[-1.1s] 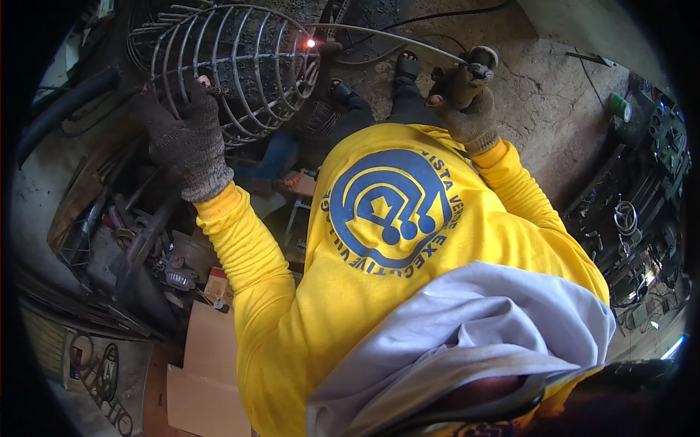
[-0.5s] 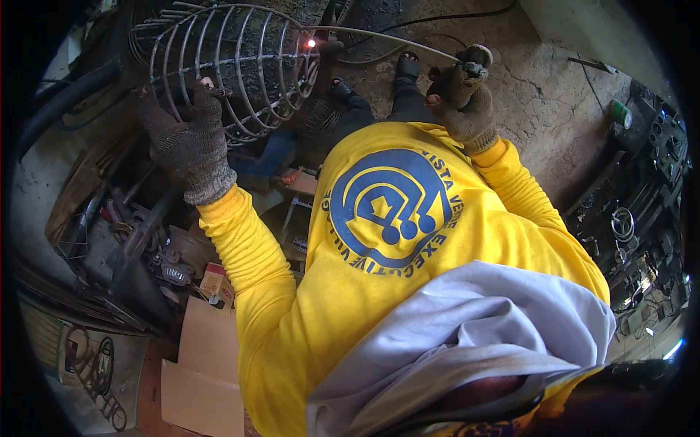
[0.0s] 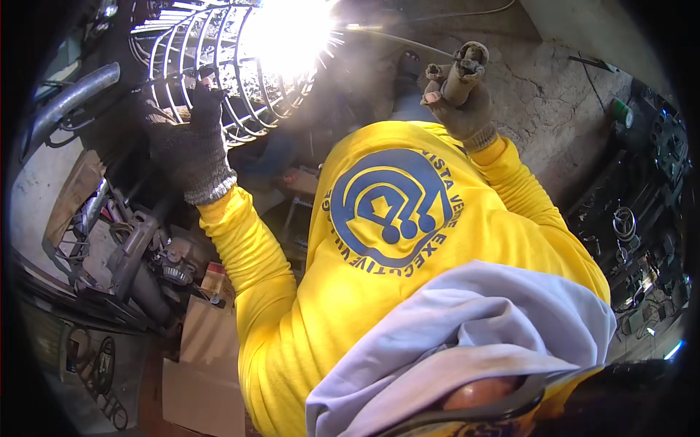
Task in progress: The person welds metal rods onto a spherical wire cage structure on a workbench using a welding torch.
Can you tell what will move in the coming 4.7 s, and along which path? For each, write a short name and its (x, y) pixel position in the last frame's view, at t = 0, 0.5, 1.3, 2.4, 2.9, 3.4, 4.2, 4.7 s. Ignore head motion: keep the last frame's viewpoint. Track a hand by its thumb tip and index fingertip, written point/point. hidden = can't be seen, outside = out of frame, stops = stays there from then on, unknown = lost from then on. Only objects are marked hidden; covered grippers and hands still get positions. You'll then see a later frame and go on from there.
welding electrode holder with rod: (463, 74) (484, 78) (467, 79) (470, 83) (466, 83) (463, 82) (461, 77) (495, 62)
right hand: (425, 98)/(432, 75) (433, 91)/(442, 67) (430, 101)/(436, 76) (430, 99)/(436, 78) (430, 103)/(435, 79) (432, 99)/(436, 80) (434, 93)/(432, 73) (455, 82)/(459, 62)

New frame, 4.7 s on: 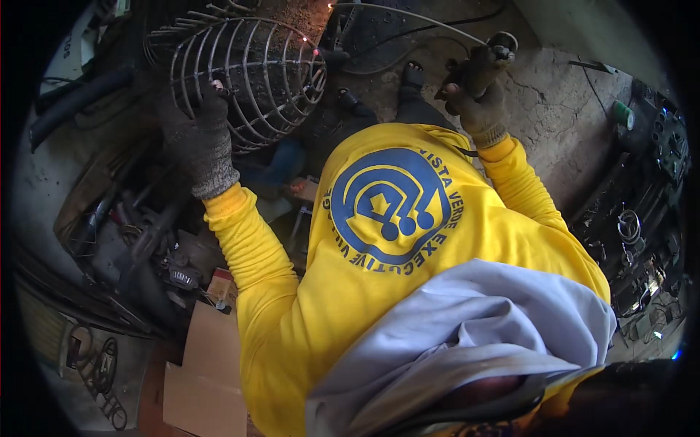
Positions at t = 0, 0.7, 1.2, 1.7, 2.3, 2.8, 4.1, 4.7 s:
rounded metal wire cage: (247, 82) (244, 62) (244, 68) (205, 64) (211, 70) (186, 92) (209, 75) (222, 39)
welding electrode holder with rod: (486, 66) (508, 56) (522, 54) (525, 49) (519, 53) (517, 53) (510, 51) (518, 49)
left hand: (217, 81)/(177, 82) (211, 61)/(159, 52) (215, 75)/(157, 55) (181, 128)/(86, 111) (209, 143)/(100, 105) (132, 150)/(87, 140) (127, 114)/(144, 92) (134, 81)/(163, 51)
right hand: (448, 87)/(452, 67) (470, 73)/(477, 60) (486, 65)/(490, 51) (490, 58)/(495, 44) (481, 63)/(489, 52) (477, 66)/(485, 56) (469, 66)/(477, 51) (477, 62)/(485, 48)

